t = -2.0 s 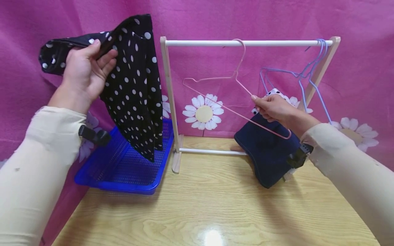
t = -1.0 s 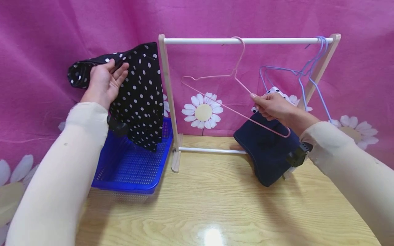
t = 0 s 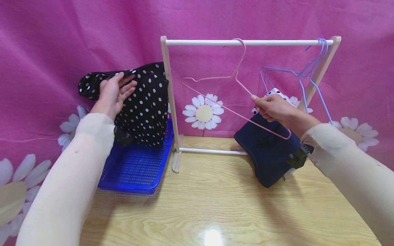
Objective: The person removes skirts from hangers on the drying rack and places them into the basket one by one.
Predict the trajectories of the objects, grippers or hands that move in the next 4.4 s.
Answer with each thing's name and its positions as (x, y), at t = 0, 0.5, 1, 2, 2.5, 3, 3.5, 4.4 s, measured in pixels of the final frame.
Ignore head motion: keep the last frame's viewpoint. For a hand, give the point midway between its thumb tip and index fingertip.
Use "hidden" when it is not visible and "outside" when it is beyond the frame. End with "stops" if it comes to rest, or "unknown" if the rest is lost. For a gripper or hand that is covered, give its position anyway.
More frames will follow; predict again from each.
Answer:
black polka-dot skirt: (140, 103) (135, 110) (135, 125) (137, 145) (140, 147) (139, 142) (138, 135) (139, 134)
pink wire hanger: (236, 92) (236, 92) (234, 92) (231, 93) (228, 92) stops
left hand: (130, 75) (128, 86) (125, 99) (131, 124) (137, 123) (137, 115) (135, 109) (133, 110)
right hand: (256, 105) (255, 105) (253, 105) (250, 105) stops

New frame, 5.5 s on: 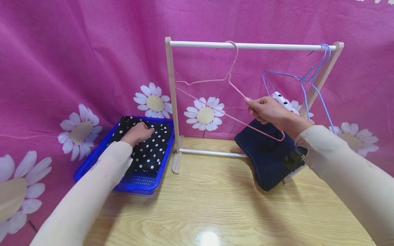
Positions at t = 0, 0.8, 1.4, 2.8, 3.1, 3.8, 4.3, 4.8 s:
pink wire hanger: (228, 94) (228, 95) (226, 94) (214, 94) (213, 94) (204, 94) (200, 93) (195, 94)
left hand: (154, 130) (151, 143) (154, 150) (33, 159) (156, 156) stops
right hand: (249, 108) (247, 109) (246, 108) (235, 108) (234, 108) (226, 107) (221, 106) (216, 107)

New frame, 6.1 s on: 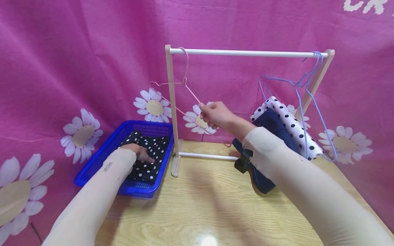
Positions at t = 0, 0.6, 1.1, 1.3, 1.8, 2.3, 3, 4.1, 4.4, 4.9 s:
left hand: (155, 155) (156, 149) (162, 146) (164, 145) (172, 144) (178, 145) (193, 148) (214, 162) (220, 165) (230, 169)
right hand: (203, 113) (202, 117) (203, 120) (204, 120) (211, 122) (223, 121) (237, 124) (273, 119) (289, 116) (304, 114)

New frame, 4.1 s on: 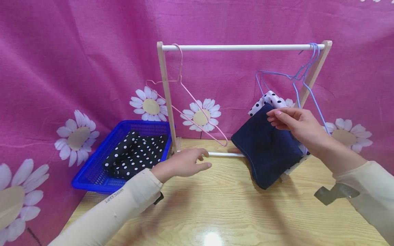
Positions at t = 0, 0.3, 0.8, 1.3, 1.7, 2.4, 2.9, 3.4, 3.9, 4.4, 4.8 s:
left hand: (212, 159) (218, 163) (228, 166) (237, 170) (238, 171) (243, 166) (247, 157) (248, 152) (249, 149) (252, 152) (254, 154)
right hand: (270, 115) (286, 111) (301, 108) (298, 111) (294, 114) (293, 113) (294, 111) (292, 112) (290, 112) (286, 112) (283, 112)

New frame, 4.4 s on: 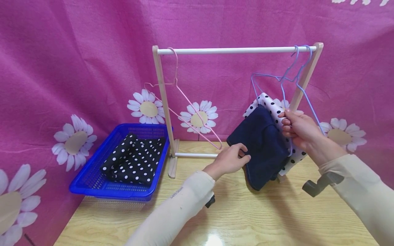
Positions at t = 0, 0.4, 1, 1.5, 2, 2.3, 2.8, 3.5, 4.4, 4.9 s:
blue wire hanger: (279, 96) (277, 96) (273, 96) (269, 96) (266, 97) (264, 96) (260, 96) (254, 96) (244, 98) (240, 99)
navy denim skirt: (260, 146) (260, 146) (257, 146) (256, 146) (254, 146) (254, 146) (252, 146) (245, 148) (237, 152) (234, 153)
left hand: (248, 152) (250, 154) (251, 157) (248, 157) (248, 158) (249, 158) (252, 161) (235, 152) (220, 155) (222, 161)
right hand: (281, 113) (278, 113) (274, 113) (271, 113) (268, 113) (265, 113) (261, 113) (255, 114) (248, 115) (245, 115)

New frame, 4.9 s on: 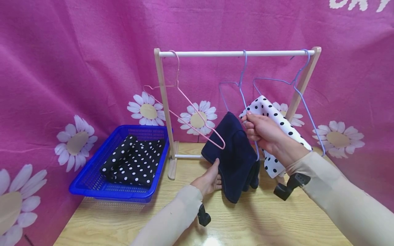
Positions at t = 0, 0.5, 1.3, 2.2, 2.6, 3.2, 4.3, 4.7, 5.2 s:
blue wire hanger: (240, 101) (238, 101) (237, 101) (235, 100) stops
navy denim skirt: (234, 155) (233, 155) (229, 155) (226, 157) (226, 157) (226, 160) (229, 164) (229, 166) (227, 168)
left hand: (221, 162) (220, 164) (216, 162) (212, 160) (209, 159) (212, 161) (218, 174) (217, 177) (214, 180)
right hand: (245, 117) (244, 117) (245, 117) (248, 118) (249, 117) (250, 117) (255, 115) stops

